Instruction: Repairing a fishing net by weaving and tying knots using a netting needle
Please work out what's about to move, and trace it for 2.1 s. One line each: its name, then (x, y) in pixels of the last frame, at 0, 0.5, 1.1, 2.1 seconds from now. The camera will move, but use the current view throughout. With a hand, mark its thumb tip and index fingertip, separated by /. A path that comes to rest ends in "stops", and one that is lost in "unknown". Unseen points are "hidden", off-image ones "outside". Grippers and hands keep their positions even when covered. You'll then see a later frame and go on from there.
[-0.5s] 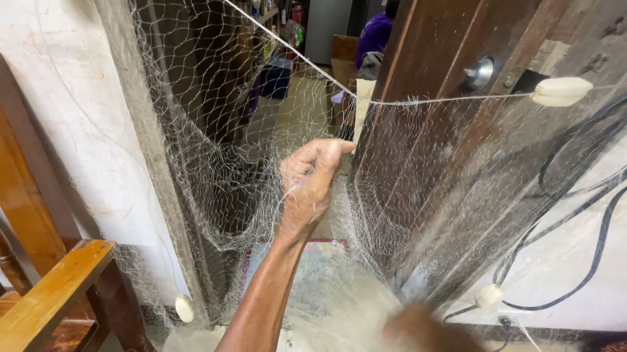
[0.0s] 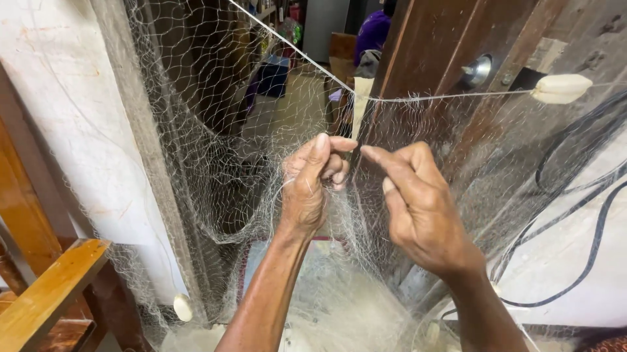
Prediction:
pink netting needle: hidden (411, 171) (384, 162) (371, 204)
right hand: (390, 182)/(368, 147) (370, 163)/(369, 160) (371, 156)/(378, 156) (423, 293)/(393, 295)

